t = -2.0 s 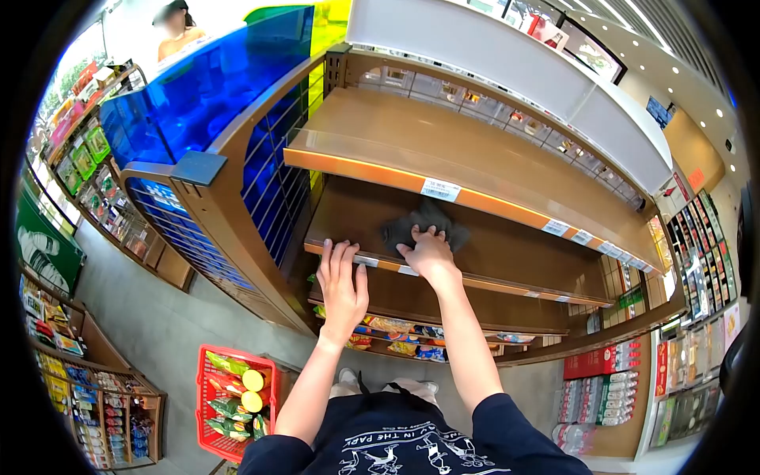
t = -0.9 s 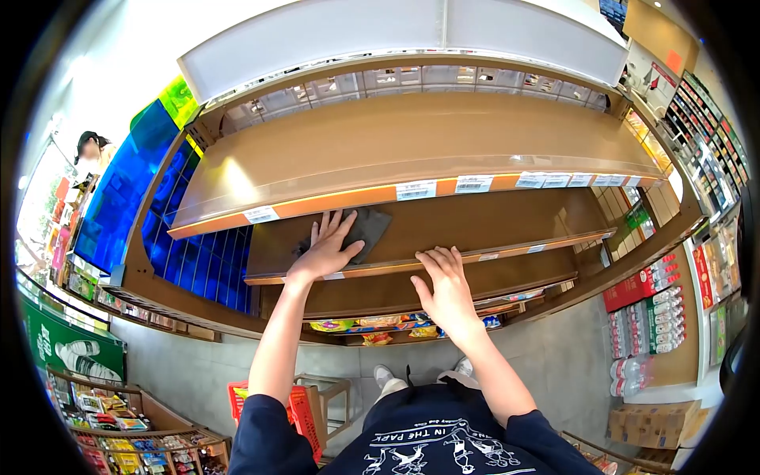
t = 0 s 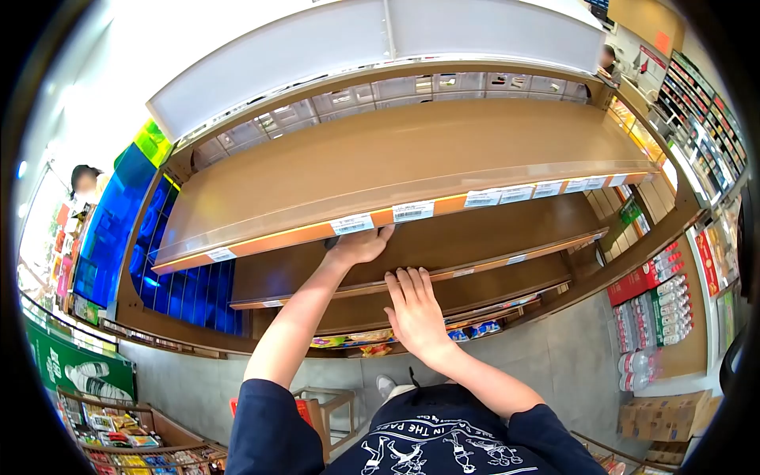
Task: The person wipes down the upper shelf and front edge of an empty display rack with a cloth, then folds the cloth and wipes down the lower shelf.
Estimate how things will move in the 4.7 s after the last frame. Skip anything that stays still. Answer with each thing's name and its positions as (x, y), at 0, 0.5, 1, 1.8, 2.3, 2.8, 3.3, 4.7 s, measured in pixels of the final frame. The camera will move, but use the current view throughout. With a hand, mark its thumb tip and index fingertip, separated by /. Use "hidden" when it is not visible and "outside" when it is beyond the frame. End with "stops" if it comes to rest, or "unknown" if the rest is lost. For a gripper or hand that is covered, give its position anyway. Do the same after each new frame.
dark gray cloth: (336, 242) (375, 229) (383, 236) (397, 220) (448, 225) (459, 231) (499, 209) (524, 217)
left hand: (393, 227)/(378, 211) (386, 238)/(370, 212) (397, 249)/(373, 228) (461, 205)/(439, 198) (476, 235)/(463, 216) (485, 243)/(467, 224) (516, 224)/(501, 198) (549, 239)/(537, 232)
right hand: (390, 310)/(390, 276) (446, 278)/(456, 249) (494, 267)/(504, 242) (497, 273)/(505, 247) (500, 273)/(508, 247) (542, 249)/(543, 241) (544, 251)/(549, 237) (563, 241)/(567, 230)

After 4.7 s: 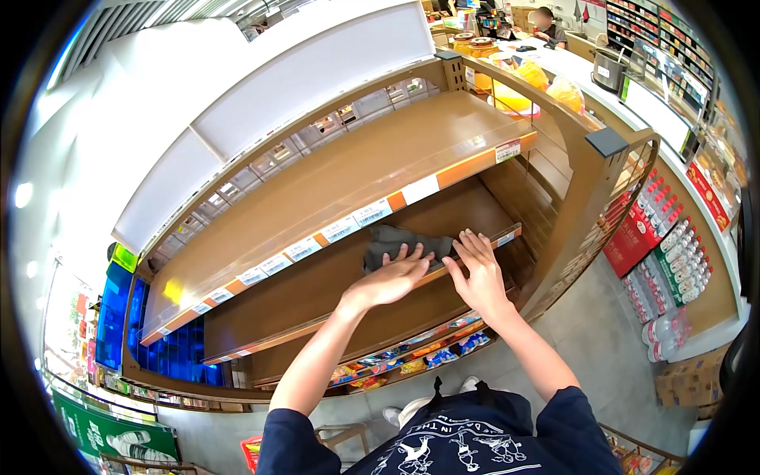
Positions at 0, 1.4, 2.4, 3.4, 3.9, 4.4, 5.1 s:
dark gray cloth: (401, 246) (418, 231) (471, 195) (492, 211) (471, 221) (367, 247) (218, 329)
left hand: (424, 264)/(426, 256) (436, 263)/(442, 245) (473, 210)/(478, 194) (496, 222)/(497, 214) (463, 230)/(463, 220) (365, 248)/(361, 241) (210, 344)/(211, 335)
right hand: (450, 259)/(457, 244) (450, 262)/(455, 248) (453, 262)/(455, 253) (455, 261)/(456, 254) (457, 259)/(456, 255) (461, 256)/(456, 254) (299, 297)/(306, 294)

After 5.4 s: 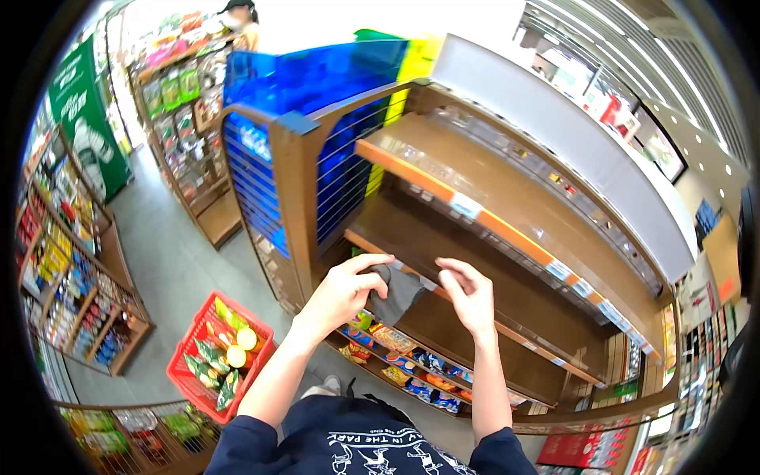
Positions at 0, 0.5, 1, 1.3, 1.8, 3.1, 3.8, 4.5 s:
dark gray cloth: (395, 293) (359, 288) (356, 274) (359, 273) (358, 282) (351, 253) (368, 265) (391, 279)
left hand: (364, 289)/(382, 293) (343, 278)/(343, 262) (357, 267)/(340, 258) (367, 290)/(355, 266) (360, 290)/(351, 267) (362, 255)/(349, 247) (379, 267)/(366, 258) (402, 284)/(393, 273)
right hand: (436, 279)/(437, 262) (362, 286)/(368, 275) (370, 279)/(374, 273) (366, 270)/(368, 264) (364, 281)/(365, 264) unknown

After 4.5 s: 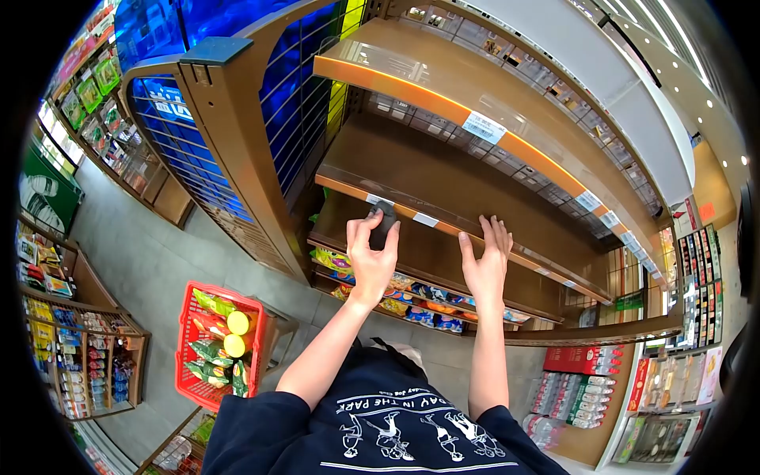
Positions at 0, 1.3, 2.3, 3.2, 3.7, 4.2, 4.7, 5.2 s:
dark gray cloth: (381, 223) (470, 258) (523, 282) (541, 282) (549, 287) (555, 291) (567, 296) (578, 302)
left hand: (395, 226)/(382, 216) (477, 264)/(472, 251) (526, 281)/(523, 275) (546, 289)/(543, 281) (554, 291)/(552, 286) (559, 290)/(555, 287) (571, 295)/(567, 292) (581, 301)/(578, 297)
right hand: (462, 236)/(484, 218) (491, 265)/(492, 230) (579, 287)/(582, 278) (575, 287)/(581, 277) (575, 287)/(581, 276) (574, 293)/(582, 276) (581, 318)/(588, 298) (583, 324)/(594, 305)

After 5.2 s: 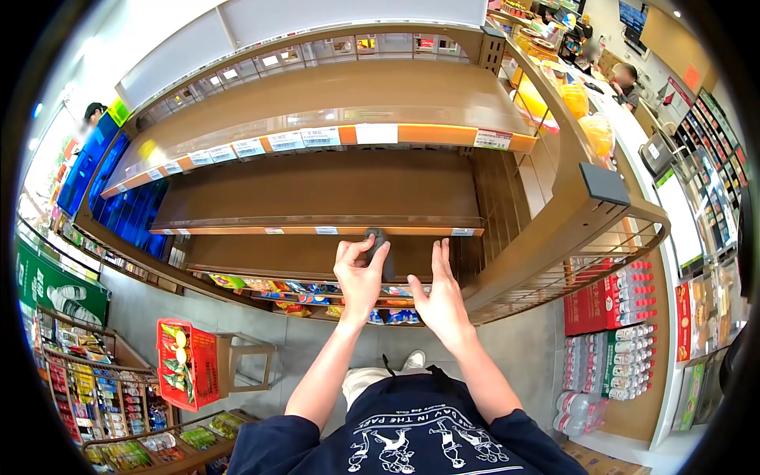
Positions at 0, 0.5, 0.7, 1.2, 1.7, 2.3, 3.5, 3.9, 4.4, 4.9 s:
dark gray cloth: (379, 248) (425, 249) (439, 251) (469, 247) (441, 272) (265, 292) (183, 260) (160, 224) (152, 207) (167, 213)
left hand: (385, 245)/(378, 242) (432, 247)/(424, 242) (448, 248)/(440, 242) (477, 253)/(470, 241) (444, 273)/(445, 256) (252, 294)/(252, 282) (178, 266)/(181, 263) (164, 231)/(153, 239) (166, 223)/(159, 230) (167, 226)/(160, 231)
right hand: (412, 278)/(438, 243) (440, 293)/(444, 278) (451, 296)/(453, 282) (472, 303)/(475, 289) (439, 297)/(455, 278) (261, 301)/(266, 269) (177, 264)/(176, 245) (158, 227)/(156, 209) (148, 218)/(153, 202) (166, 214)/(165, 211)

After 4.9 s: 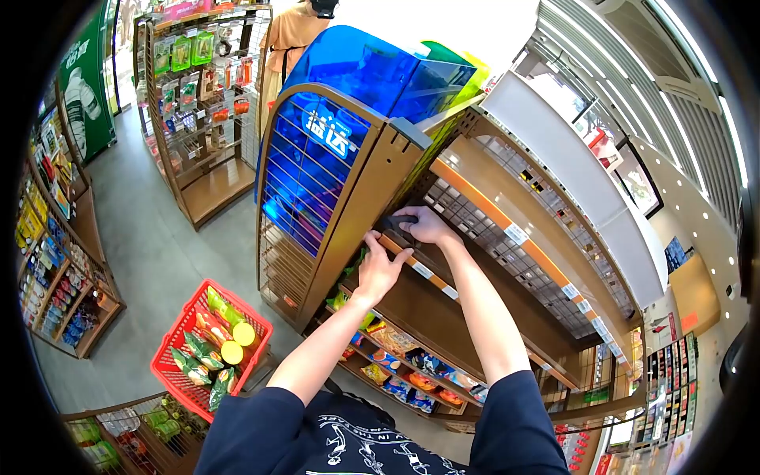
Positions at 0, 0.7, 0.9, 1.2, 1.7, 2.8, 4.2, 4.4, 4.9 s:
dark gray cloth: (398, 226) (401, 235) (401, 236) (403, 240) (408, 244) (417, 245) (447, 270) stops
left hand: (409, 251)/(375, 235) (406, 253)/(387, 217) (406, 252)/(388, 219) (406, 252)/(389, 223) (406, 251)/(390, 227) (406, 259)/(393, 230) (404, 260)/(392, 230) (403, 260)/(392, 230) (433, 284)/(427, 245)
right hand: (398, 226)/(391, 218) (398, 226)/(395, 224) (400, 227)/(395, 225) (402, 228)/(398, 228) (407, 231)/(403, 231) (410, 249)/(410, 238) (441, 274)/(437, 264) stops

